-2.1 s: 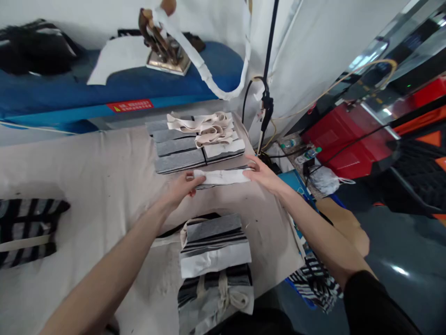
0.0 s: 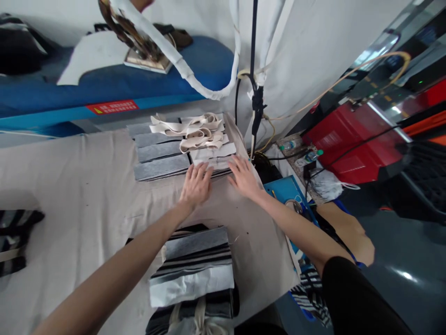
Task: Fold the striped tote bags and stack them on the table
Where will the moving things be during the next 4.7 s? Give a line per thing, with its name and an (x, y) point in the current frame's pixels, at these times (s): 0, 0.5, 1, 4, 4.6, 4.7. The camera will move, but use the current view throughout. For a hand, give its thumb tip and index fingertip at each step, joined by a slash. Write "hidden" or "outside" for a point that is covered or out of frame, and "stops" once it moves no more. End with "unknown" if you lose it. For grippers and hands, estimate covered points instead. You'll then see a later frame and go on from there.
grey-topped stack of striped fabric: (197, 244) (197, 244) (197, 244) (202, 240) (218, 234) (219, 229)
left hand: (210, 180)/(213, 166) (205, 163)/(207, 158) (205, 164)/(203, 155) (209, 245)/(220, 222) (196, 250)/(210, 235) (193, 249)/(206, 236)

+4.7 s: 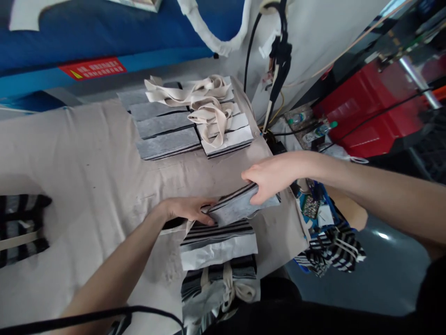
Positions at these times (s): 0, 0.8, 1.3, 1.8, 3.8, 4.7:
grey-topped stack of striped fabric: (238, 206) (233, 182) (199, 184) (196, 182) (176, 158) (176, 156)
left hand: (215, 226)/(224, 213) (232, 198)/(234, 161) (190, 195)/(188, 174) (185, 194)/(180, 175) (148, 159)/(136, 150) (217, 239)/(223, 215)
right hand: (249, 199)/(256, 189) (239, 189)/(235, 175) (216, 186)/(207, 173) (216, 184)/(210, 173) (203, 156)/(208, 158) (254, 236)/(248, 221)

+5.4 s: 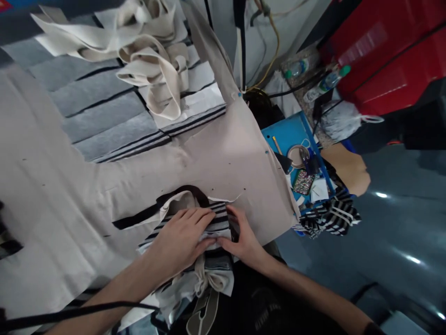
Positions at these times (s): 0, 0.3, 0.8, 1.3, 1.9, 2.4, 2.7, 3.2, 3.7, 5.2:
white-topped stack of striped fabric: (208, 234) (207, 238) (206, 239) (207, 242) (209, 242) (210, 240) (211, 240) (203, 255) (193, 272) (176, 263)
left hand: (213, 234)/(216, 217) (211, 233)/(218, 216) (208, 235)/(218, 221) (207, 240)/(220, 224) (201, 244)/(221, 217) (204, 245)/(226, 217) (204, 246)/(222, 212) (194, 255)/(213, 223) (172, 258)/(187, 237) unknown
right hand: (219, 240)/(227, 206) (217, 244)/(227, 207) (219, 246)/(228, 207) (219, 248)/(220, 214) (220, 255)/(222, 223) (221, 252)/(217, 212) (224, 253)/(218, 213) (219, 265)/(208, 234) (215, 280)/(198, 279) (206, 331)/outside

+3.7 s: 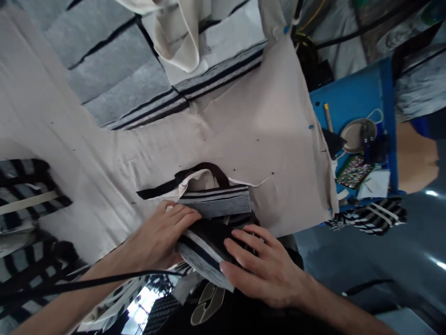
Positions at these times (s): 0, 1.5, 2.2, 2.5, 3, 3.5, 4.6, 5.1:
white-topped stack of striped fabric: (209, 249) (156, 281) (214, 148) (223, 86) stops
right hand: (233, 274)/(215, 272) outside (259, 136)/(260, 92) (267, 62)/(268, 46) (260, 58)/(259, 48) (268, 54)/(268, 41) (267, 55)/(269, 70) (264, 59)/(269, 70)

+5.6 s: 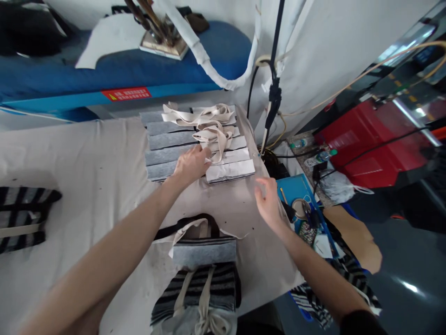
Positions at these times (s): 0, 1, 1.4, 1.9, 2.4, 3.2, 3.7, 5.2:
grey-topped stack of striped fabric: (205, 252) (214, 250) (211, 250) (207, 261) (194, 253) (205, 204) (203, 207) (186, 181)
left hand: (208, 162)/(209, 156) (202, 254)/(210, 239) (204, 261)/(206, 240) (195, 276)/(201, 251) (177, 273)/(185, 239) (191, 215)/(190, 197) (186, 217)/(182, 190) (168, 184)/(161, 168)
right hand: (258, 186)/(256, 181) (225, 252)/(221, 241) (217, 260)/(219, 240) (215, 271)/(216, 252) (209, 266)/(205, 240) (223, 209)/(218, 196) (219, 212)/(218, 196) (206, 182)/(214, 183)

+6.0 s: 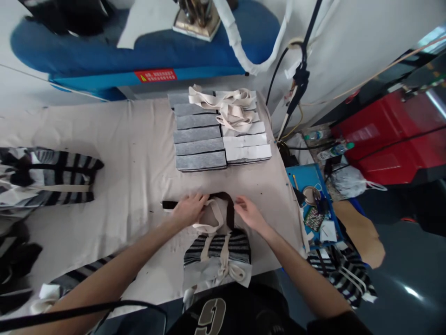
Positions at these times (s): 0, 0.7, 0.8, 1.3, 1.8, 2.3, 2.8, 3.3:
bunch of dark and cream fabric ties: (212, 211) (234, 99) (238, 101) (236, 144) stops
small cream fabric strip: (248, 204) (248, 204) (248, 204) (248, 204) (256, 193) (142, 263) hidden hidden
right hand: (236, 204)/(236, 198) (249, 111)/(250, 103) (259, 96)/(259, 84) (279, 153)/(274, 147) (316, 228)/(306, 226) (336, 236)/(319, 228) unknown

